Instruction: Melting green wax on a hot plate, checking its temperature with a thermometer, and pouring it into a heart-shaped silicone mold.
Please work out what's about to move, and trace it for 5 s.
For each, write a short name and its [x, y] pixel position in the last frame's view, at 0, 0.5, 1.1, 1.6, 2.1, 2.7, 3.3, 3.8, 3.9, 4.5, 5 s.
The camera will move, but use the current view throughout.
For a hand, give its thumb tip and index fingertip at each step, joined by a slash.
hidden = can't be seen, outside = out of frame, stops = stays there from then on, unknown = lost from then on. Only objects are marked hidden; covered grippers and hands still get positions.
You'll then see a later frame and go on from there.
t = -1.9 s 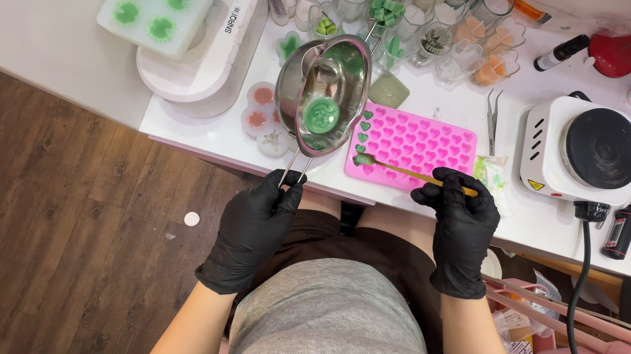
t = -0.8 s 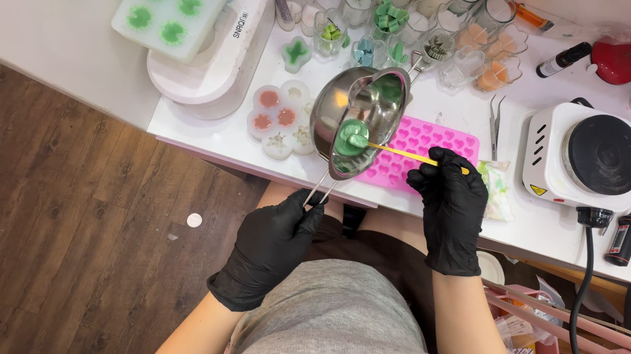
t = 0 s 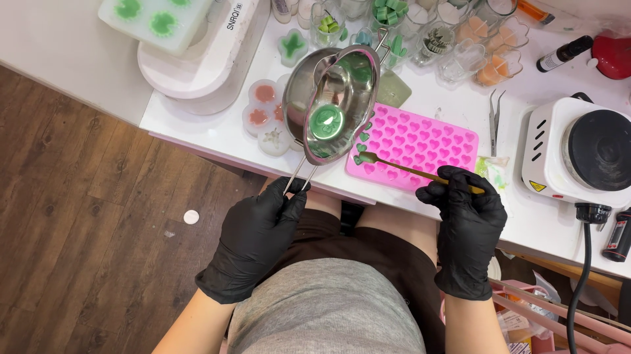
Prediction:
stainless steel melting pot: [331, 102] [339, 107] [338, 106] [328, 95] [341, 96] [358, 84] [346, 55] [349, 49] [349, 49] [361, 62] [368, 67]
long gold spoon: [422, 174] [417, 146] [412, 156] [421, 173] [418, 143] [408, 126] [429, 123] [430, 124] [431, 124] [421, 107] [416, 114]
left hand: [302, 201]/[303, 183] [304, 204]/[306, 183] [303, 203]/[306, 182] [300, 195]/[300, 177] [306, 192]/[306, 173] [318, 178]/[320, 161] [315, 153]/[315, 137] [317, 149]/[316, 131] [317, 150]/[317, 133] [324, 157]/[324, 141] [329, 159]/[328, 144]
right hand: [455, 181]/[451, 172] [455, 159]/[450, 147] [455, 164]/[447, 154] [456, 180]/[452, 171] [461, 154]/[451, 144] [449, 130]/[435, 124] [470, 131]/[459, 123] [463, 134]/[462, 123] [463, 134]/[464, 124] [460, 114]/[451, 105] [456, 120]/[444, 112]

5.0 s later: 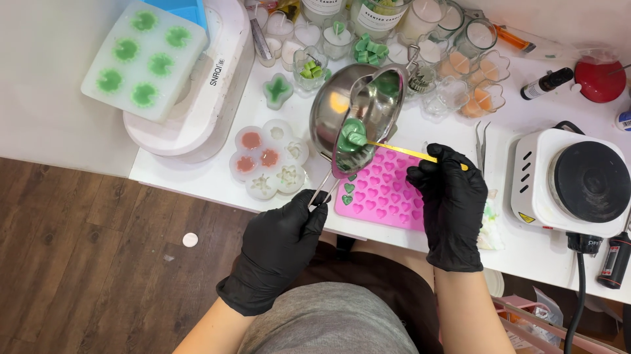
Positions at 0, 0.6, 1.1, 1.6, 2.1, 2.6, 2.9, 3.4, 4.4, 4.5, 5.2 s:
stainless steel melting pot: [358, 118] [338, 103] [339, 104] [352, 114] [342, 110] [338, 109] [342, 113] [363, 123] [339, 106] [341, 107] [364, 122]
long gold spoon: [409, 152] [426, 161] [431, 163] [411, 148] [429, 154] [430, 160] [431, 150] [405, 155] [431, 171] [430, 169] [410, 154]
left hand: [323, 211]/[322, 194] [310, 204]/[308, 185] [311, 204]/[310, 185] [317, 211]/[316, 193] [313, 207]/[311, 188] [309, 207]/[307, 189] [313, 209]/[311, 190] [327, 214]/[324, 201] [312, 205]/[311, 186] [313, 205]/[312, 187] [324, 216]/[321, 199]
right hand: [450, 160]/[438, 151] [463, 171]/[454, 160] [460, 173]/[459, 162] [448, 161]/[446, 148] [470, 167]/[460, 156] [464, 170]/[461, 159] [469, 164]/[461, 152] [445, 163]/[433, 154] [462, 183]/[463, 172] [465, 180]/[462, 170] [447, 162]/[439, 152]

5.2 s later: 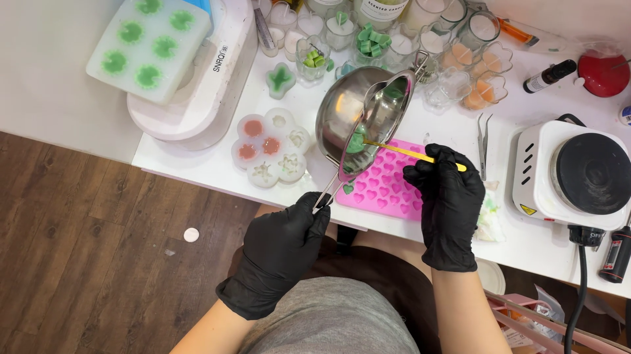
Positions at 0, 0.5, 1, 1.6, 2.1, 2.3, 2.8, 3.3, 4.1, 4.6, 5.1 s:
stainless steel melting pot: [363, 121] [341, 110] [337, 104] [361, 118] [339, 107] [341, 107] [356, 119] [356, 123] [337, 115] [358, 126] [361, 129]
long gold spoon: [409, 153] [425, 160] [427, 165] [412, 149] [429, 162] [429, 165] [414, 148] [406, 157] [422, 178] [419, 154] [404, 165]
left hand: [324, 214]/[320, 198] [310, 206]/[308, 187] [307, 201]/[306, 185] [323, 209]/[320, 193] [310, 204]/[308, 184] [310, 204]/[308, 184] [319, 211]/[317, 196] [321, 216]/[317, 199] [307, 211]/[304, 193] [319, 220]/[314, 201] [321, 220]/[317, 204]
right hand: [446, 161]/[438, 151] [466, 170]/[459, 160] [460, 176]/[461, 165] [448, 158]/[442, 147] [467, 171]/[460, 162] [463, 175]/[459, 166] [451, 160]/[445, 149] [445, 164]/[433, 156] [451, 187]/[450, 177] [453, 168]/[450, 158] [444, 170]/[431, 163]

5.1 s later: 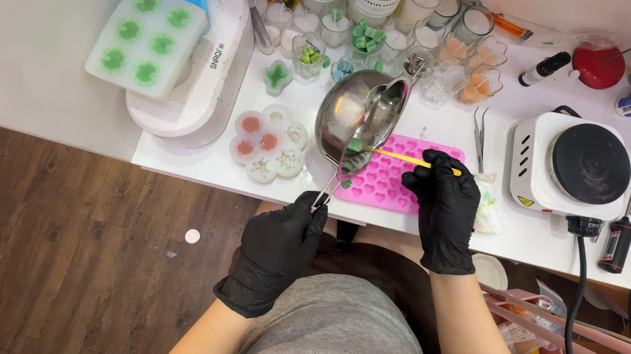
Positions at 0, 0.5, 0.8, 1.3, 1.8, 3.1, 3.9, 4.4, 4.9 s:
stainless steel melting pot: [361, 122] [336, 107] [335, 107] [340, 109] [358, 118] [336, 107] [363, 121] [343, 109] [328, 100]
long gold spoon: [405, 158] [422, 171] [421, 174] [422, 160] [408, 149] [421, 169] [409, 151] [424, 157] [425, 172]
left hand: [322, 213]/[318, 198] [308, 202]/[304, 186] [306, 202]/[303, 185] [309, 203]/[305, 184] [319, 213]/[314, 196] [306, 203]/[303, 184] [322, 213]/[318, 199] [314, 207]/[309, 187] [304, 201]/[300, 182]
right hand: [445, 163]/[432, 156] [460, 179]/[452, 171] [452, 185]/[453, 175] [461, 171]/[455, 161] [445, 157]/[440, 146] [449, 178]/[449, 166] [446, 156]/[438, 147] [469, 162]/[454, 155] [452, 184]/[454, 173]

